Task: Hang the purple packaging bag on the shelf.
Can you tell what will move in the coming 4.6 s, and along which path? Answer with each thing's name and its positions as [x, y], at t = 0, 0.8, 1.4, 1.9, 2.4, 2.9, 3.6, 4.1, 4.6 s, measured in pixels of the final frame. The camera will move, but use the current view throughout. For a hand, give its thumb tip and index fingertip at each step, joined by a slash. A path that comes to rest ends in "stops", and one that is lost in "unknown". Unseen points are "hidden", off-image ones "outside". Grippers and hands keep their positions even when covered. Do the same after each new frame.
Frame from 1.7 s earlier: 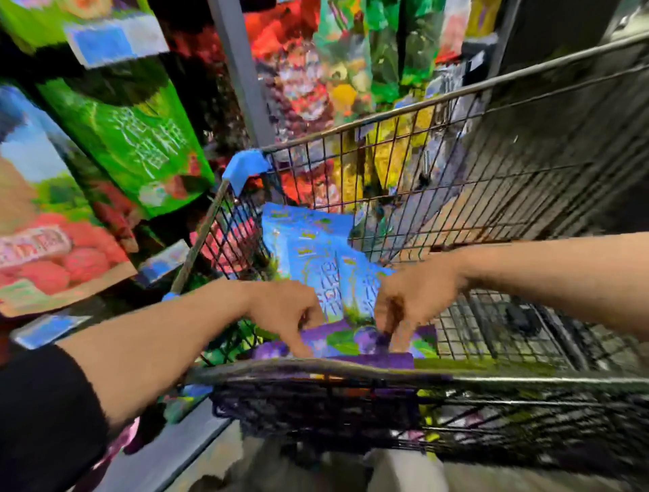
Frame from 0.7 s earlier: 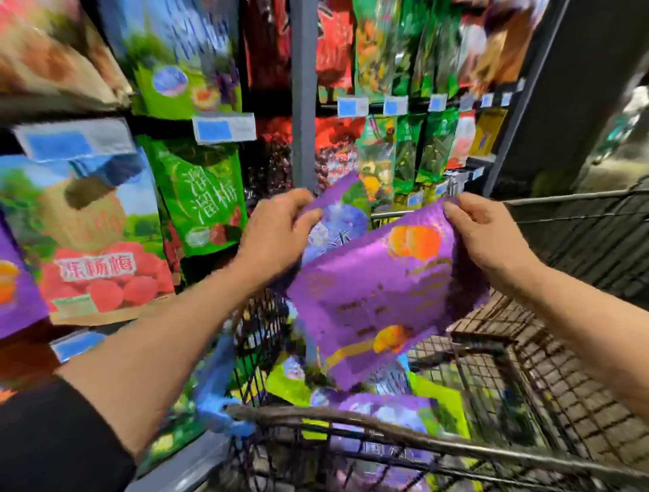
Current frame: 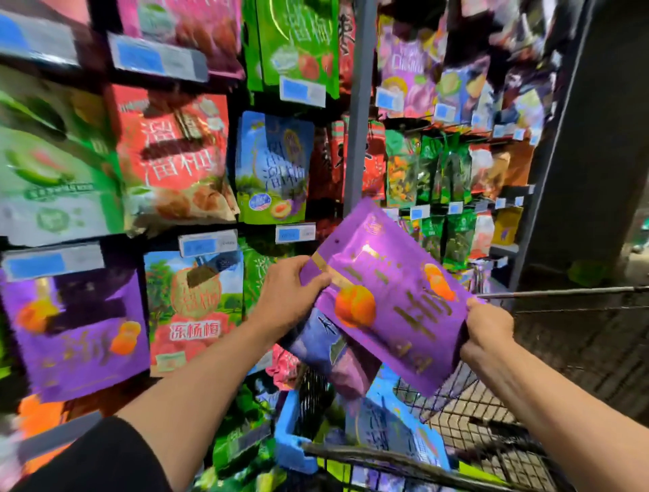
purple pouch with apricot pictures: [393, 296] [253, 307] [89, 384] [70, 353] [69, 341] outside stops
purple and pink blueberry jelly bag: [327, 350] [104, 380] outside outside outside outside outside outside outside
left hand: [336, 271]/[324, 281] [113, 313]/[87, 314] outside outside outside outside outside outside outside
right hand: [464, 301]/[460, 303] [289, 267]/[289, 277] [141, 337]/[144, 334] [115, 318]/[115, 320] [118, 313]/[113, 312] outside/[4, 390] outside outside outside

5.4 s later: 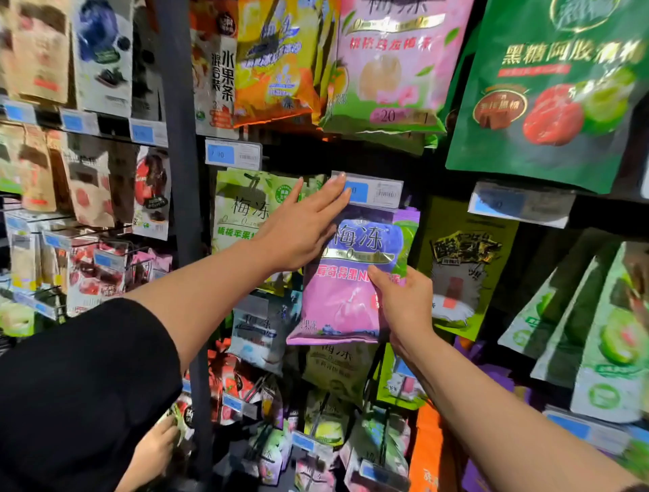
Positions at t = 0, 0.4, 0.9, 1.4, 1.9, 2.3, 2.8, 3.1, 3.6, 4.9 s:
left hand: [335, 222]/[347, 185] [334, 222]/[348, 184] [334, 221]/[348, 184] [334, 221]/[347, 185] [333, 224]/[348, 185] [332, 222]/[348, 187] [333, 225]/[349, 186] [347, 236]/[353, 216] [351, 233]/[356, 202] [359, 234]/[359, 203]

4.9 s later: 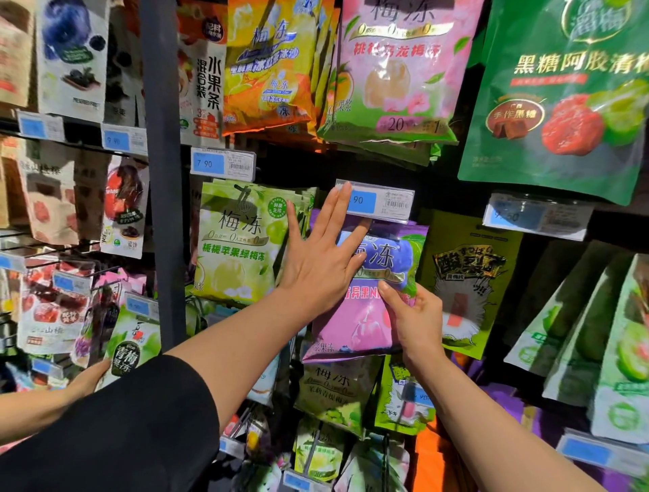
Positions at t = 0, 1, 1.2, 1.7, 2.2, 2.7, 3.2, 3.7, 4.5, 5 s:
left hand: [364, 249]/[362, 216] [361, 220]/[355, 218] [351, 226]/[344, 226] [357, 223]/[345, 229] [357, 218]/[348, 227] [355, 221]/[343, 228] [355, 224]/[349, 225] [358, 222]/[347, 224] [361, 224]/[351, 229] [360, 230]/[349, 231]
right hand: [380, 283]/[380, 275] [383, 281]/[382, 274] [381, 285]/[381, 275] [383, 282]/[382, 273] [383, 283]/[383, 276] [386, 257]/[384, 254] [386, 257]/[382, 257] [382, 254]/[378, 255] [380, 260]/[381, 263] [384, 261]/[380, 265]

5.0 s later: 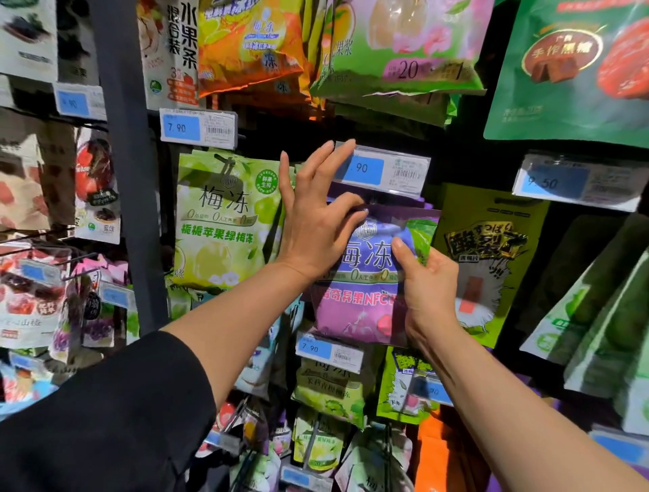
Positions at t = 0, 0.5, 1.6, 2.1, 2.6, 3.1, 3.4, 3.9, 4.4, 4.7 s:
purple and pink blueberry jelly bag: [367, 279] [365, 271] [376, 268] [371, 274] [369, 269] [369, 265] [365, 269] [367, 262] [373, 264] [373, 264]
left hand: [363, 204]/[350, 206] [369, 200]/[362, 202] [369, 201]/[365, 198] [351, 204]/[348, 204] [363, 192]/[353, 200] [357, 190]/[353, 195] [360, 193]/[353, 200] [363, 189]/[357, 194] stops
right hand: [390, 241]/[386, 245] [391, 230]/[390, 246] [398, 231]/[394, 230] [396, 245]/[394, 245] [402, 227]/[398, 234] [392, 219]/[395, 220] [388, 222]/[393, 224] [392, 224]/[395, 226] [394, 227]/[397, 230] [394, 223]/[399, 231]

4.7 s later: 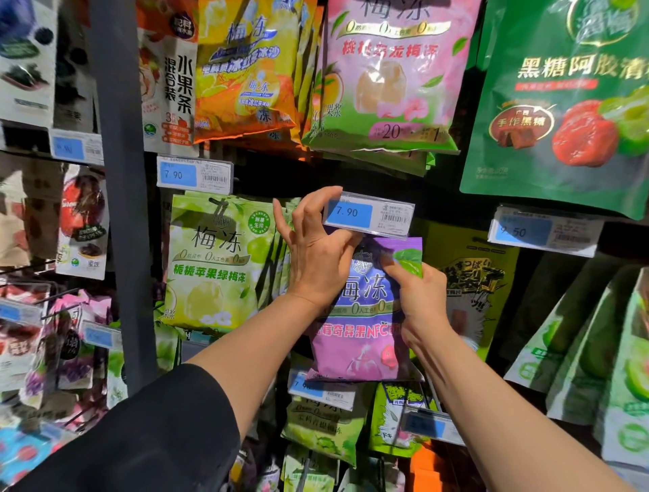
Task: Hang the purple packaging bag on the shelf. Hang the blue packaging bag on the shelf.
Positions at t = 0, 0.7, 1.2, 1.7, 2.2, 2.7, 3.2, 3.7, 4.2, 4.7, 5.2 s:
purple and pink blueberry jelly bag: [365, 309] [378, 299] [487, 356] stops
left hand: [355, 232]/[349, 240] [349, 286]/[364, 263] outside unknown
right hand: [382, 262]/[387, 270] [399, 272]/[405, 282] outside unknown

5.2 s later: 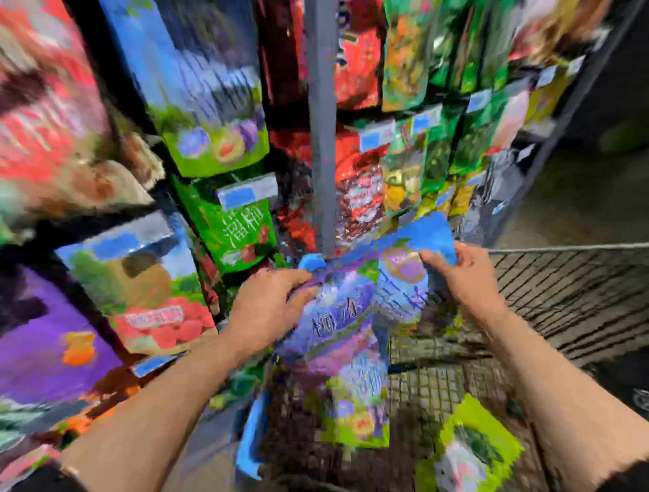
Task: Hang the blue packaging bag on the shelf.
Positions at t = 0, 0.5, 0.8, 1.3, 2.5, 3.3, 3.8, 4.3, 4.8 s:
purple and pink blueberry jelly bag: [330, 323] [14, 212] [33, 177] [99, 184] [127, 191] [164, 191] outside hidden hidden
blue prune pouch: [408, 279] [257, 155] [242, 129] [234, 102] [219, 76] [221, 85] [204, 75] hidden hidden
left hand: [323, 287]/[316, 289] [37, 98]/[34, 130] [45, 63]/[40, 92] [102, 84]/[84, 106] [120, 101]/[101, 113] [155, 109]/[137, 118] outside unknown
right hand: [420, 252]/[419, 254] [286, 68]/[288, 74] [251, 57]/[264, 51] [252, 32]/[271, 28] outside/[260, 9] [254, 5]/[270, 25] outside unknown

